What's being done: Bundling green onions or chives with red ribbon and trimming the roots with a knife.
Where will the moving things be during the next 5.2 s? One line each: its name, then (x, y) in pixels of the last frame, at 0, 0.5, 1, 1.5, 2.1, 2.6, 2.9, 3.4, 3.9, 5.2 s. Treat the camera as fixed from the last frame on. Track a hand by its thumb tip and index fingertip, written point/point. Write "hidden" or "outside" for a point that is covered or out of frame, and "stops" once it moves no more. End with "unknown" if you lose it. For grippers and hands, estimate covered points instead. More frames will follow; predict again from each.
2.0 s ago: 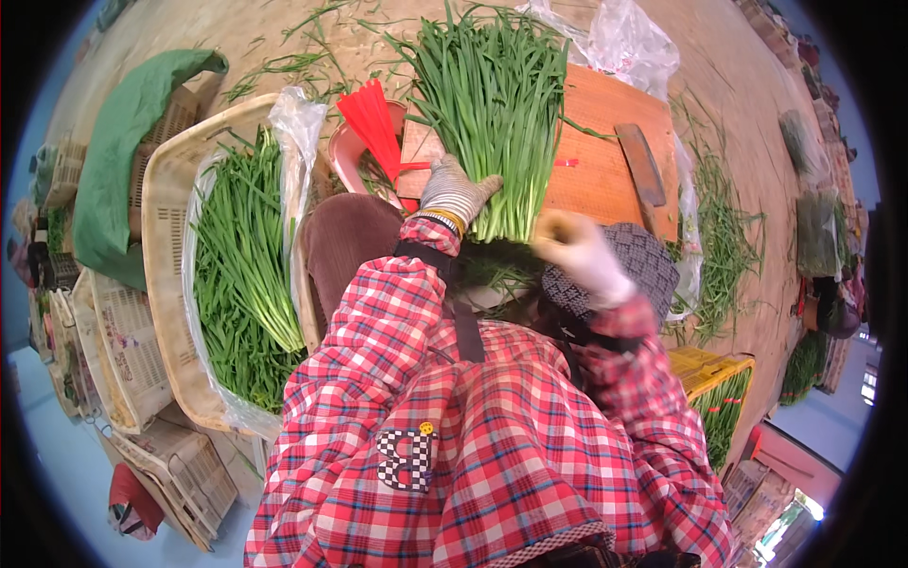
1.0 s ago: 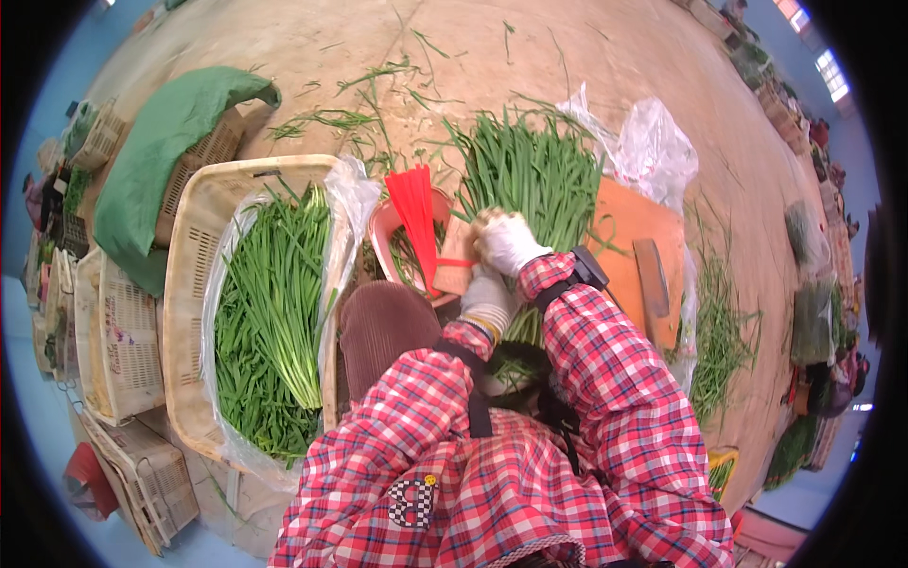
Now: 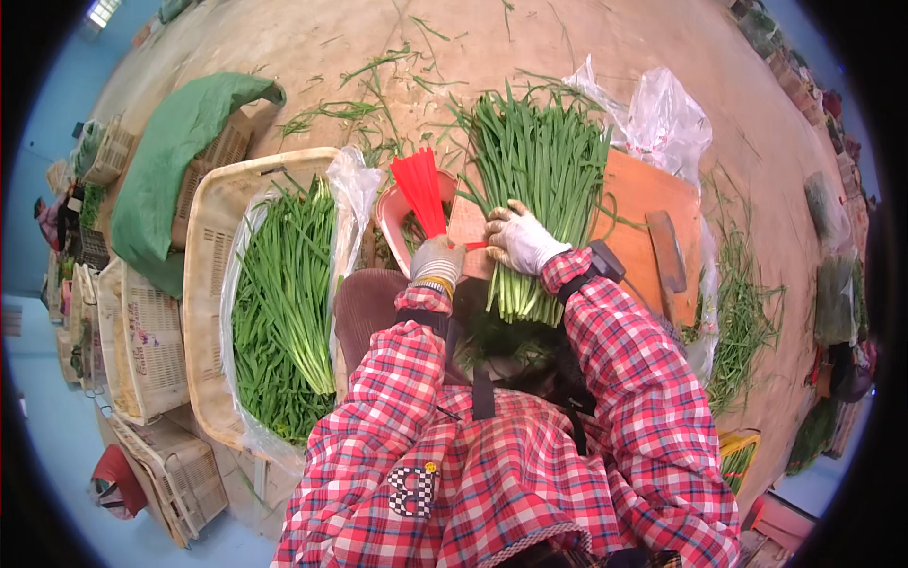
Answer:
red ribbon tie: (475, 246) (604, 249) (602, 253) (602, 254) (605, 255) (586, 259) (580, 273) (578, 265) (576, 257) (595, 263)
left hand: (462, 245)/(450, 248) (481, 248)/(474, 249) (498, 242)/(499, 241) (478, 232)/(487, 237) (464, 221)/(468, 224) (456, 231)/(458, 233) (480, 232)/(485, 239) (524, 267)/(520, 269) (557, 258)/(557, 259) (549, 256)/(547, 257)
right hand: (493, 254)/(494, 247) (485, 247)/(485, 232) (512, 229)/(518, 220) (478, 360)/(471, 342) (598, 263)/(596, 257) (589, 257)/(584, 257) (577, 271)/(574, 271) (547, 249)/(552, 244) (562, 246)/(559, 241) (582, 265)/(576, 265)

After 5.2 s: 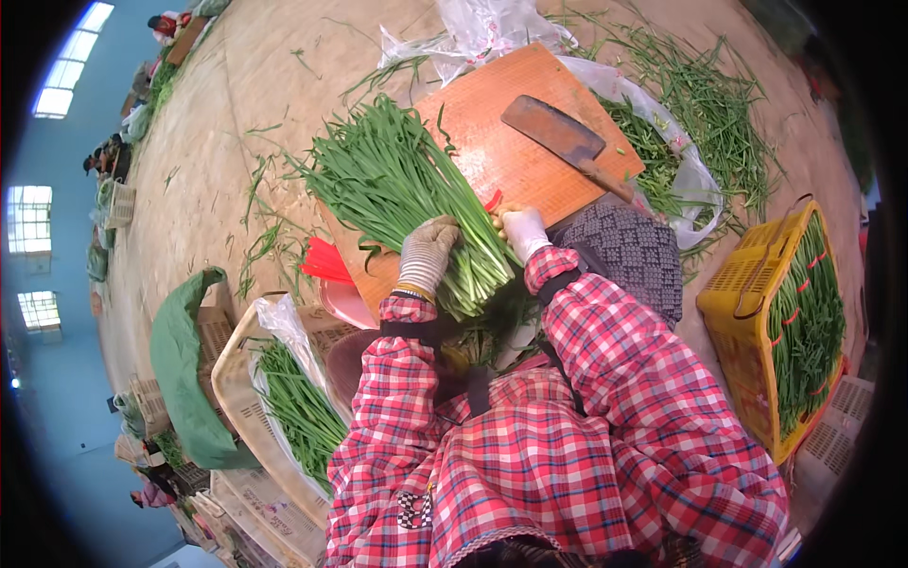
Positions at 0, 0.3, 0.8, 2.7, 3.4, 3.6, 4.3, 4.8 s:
red ribbon tie: (492, 202) (501, 216) (454, 220) (411, 239) (405, 243) (405, 244) (457, 248) (454, 244)
left hand: (454, 231)/(456, 232) (450, 231)/(455, 227) (446, 236)/(447, 226) (416, 252)/(414, 249) (412, 255)/(412, 253) (414, 255)/(414, 253) (451, 254)/(447, 251) (446, 249)/(443, 246)
right hand: (496, 207)/(490, 211) (500, 208)/(497, 213) (451, 228)/(451, 223) (455, 269)/(434, 242) (452, 274)/(443, 256) (441, 273)/(447, 260) (451, 261)/(451, 250) (461, 252)/(459, 237)

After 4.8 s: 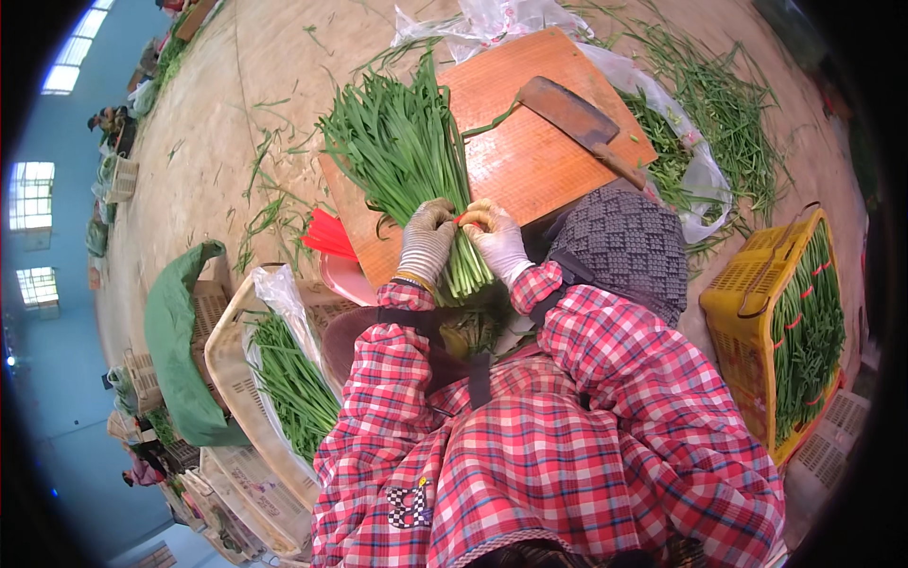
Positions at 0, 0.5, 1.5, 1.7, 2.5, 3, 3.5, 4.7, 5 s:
red ribbon tie: (460, 222) (492, 219) (457, 225) (448, 236) (449, 228) (445, 225) (459, 222) stops
left hand: (451, 226)/(449, 223) (449, 227)/(447, 224) (445, 230)/(443, 229) (448, 230)/(443, 227) (440, 229)/(433, 238) (447, 229)/(441, 236) (447, 230)/(443, 237) (453, 232)/(457, 225) (445, 220)/(447, 220)
right hand: (467, 230)/(465, 215) (486, 227)/(497, 199) (457, 222)/(454, 216) (448, 228)/(450, 226) (447, 218)/(448, 219) (439, 220)/(448, 216) (472, 200)/(476, 201) (454, 214)/(454, 223) (451, 220)/(453, 228)

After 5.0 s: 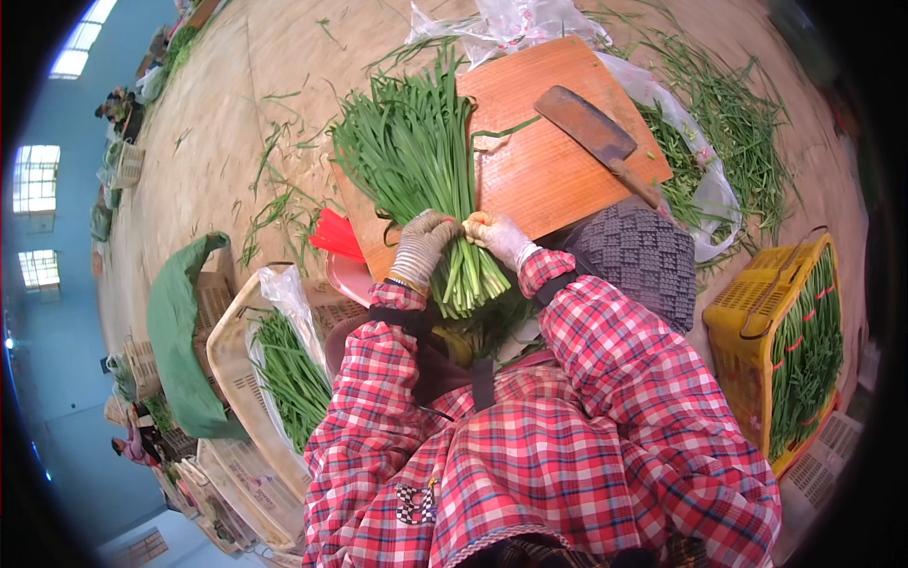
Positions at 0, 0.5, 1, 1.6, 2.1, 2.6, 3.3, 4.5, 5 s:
bunch of green chives: (420, 170) (426, 161) (416, 166) (421, 180) (419, 183) (421, 184) (435, 186) (455, 184) (445, 192)
red ribbon tie: (468, 234) hidden hidden (472, 230) (474, 230) (466, 234) (471, 233) (501, 226) (484, 242)
left hand: (455, 226)/(457, 226) (487, 201)/(484, 202) (467, 216)/(471, 209) (465, 230)/(458, 223) (454, 221)/(456, 210) (456, 220)/(454, 207) (434, 221)/(451, 232) (480, 217)/(468, 213) (466, 225)/(462, 215)
right hand: (461, 226)/(462, 234) (479, 228)/(474, 223) (481, 233)/(481, 233) (483, 226)/(473, 223) (472, 226)/(484, 237) (476, 233)/(479, 228) (481, 203)/(487, 217) (533, 340)/(543, 339) (795, 181)/(796, 142)

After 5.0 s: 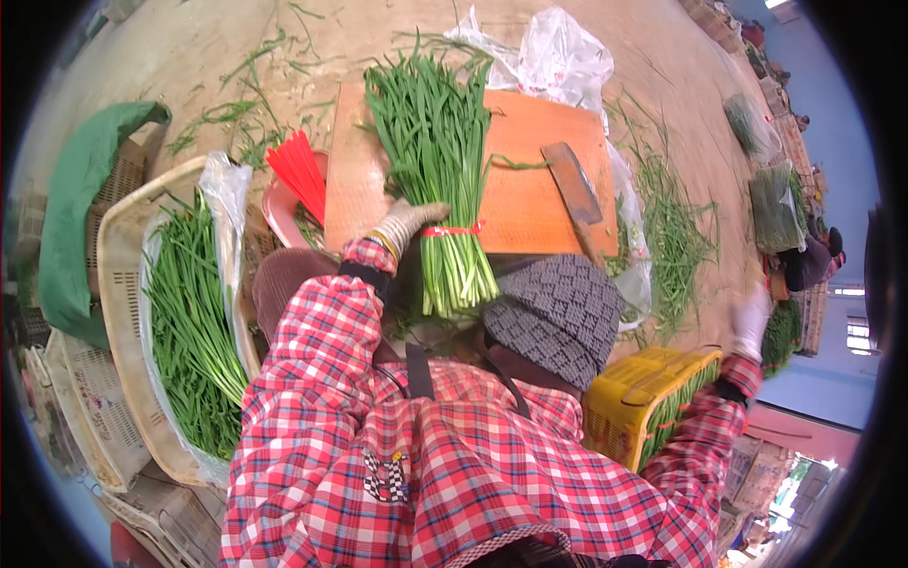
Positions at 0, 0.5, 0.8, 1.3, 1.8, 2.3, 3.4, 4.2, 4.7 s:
bunch of green chives: (440, 170) (465, 161) (581, 30) (371, 91) (366, 152) (525, 208) (512, 138) (520, 149) (491, 142)
red ribbon tie: (451, 231) (455, 276) (542, 178) (510, 177) (380, 160) (562, 236) (536, 138) hidden hidden
cleaver with wooden handle: (573, 187) (573, 187) (573, 187) (573, 187) (573, 187) (573, 187) (559, 192) (626, 234) (611, 206)
left hand: (447, 208)/(439, 199) (451, 237)/(453, 194) (506, 111)/(521, 85) (436, 178)/(441, 137) (379, 181)/(381, 166) (465, 167)/(472, 156) (543, 167)/(536, 107) (548, 205)/(559, 150) (536, 205)/(540, 162)
right hand: (729, 289)/(740, 265) (491, 186)/(467, 174) (580, 94)/(583, 47) (386, 164)/(405, 87) (354, 333)/(347, 286) (591, 317)/(579, 248) (565, 225)/(567, 219) (602, 290)/(617, 275) (593, 269)/(603, 252)

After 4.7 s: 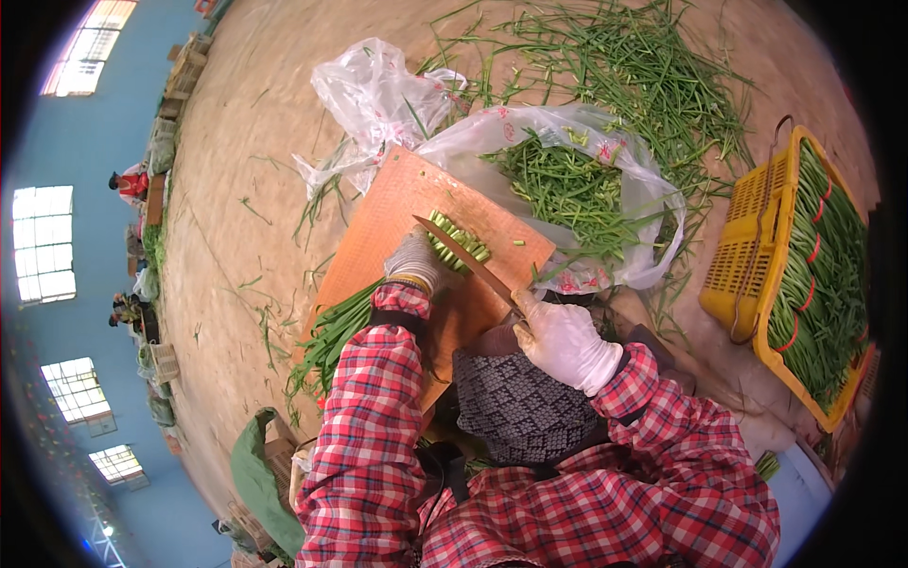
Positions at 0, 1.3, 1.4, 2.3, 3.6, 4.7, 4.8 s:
bunch of green chives: (372, 301) (390, 288) (390, 289) (327, 341) (744, 486) hidden hidden
red ribbon tie: hidden hidden hidden (323, 328) (754, 481) hidden hidden
cleaver with wooden handle: (465, 258) (490, 185) (490, 201) (483, 199) (464, 158) stops
left hand: (459, 282)/(428, 235) (474, 270)/(431, 231) (474, 270)/(432, 230) (310, 282)/(267, 246) (474, 242)/(459, 209) (285, 476)/(280, 463) (281, 469)/(276, 457)
right hand: (522, 328)/(521, 290) (516, 234)/(519, 222) (528, 249)/(529, 234) (527, 249)/(516, 212) (738, 495)/(760, 490) (295, 381)/(288, 375) (294, 376)/(286, 371)

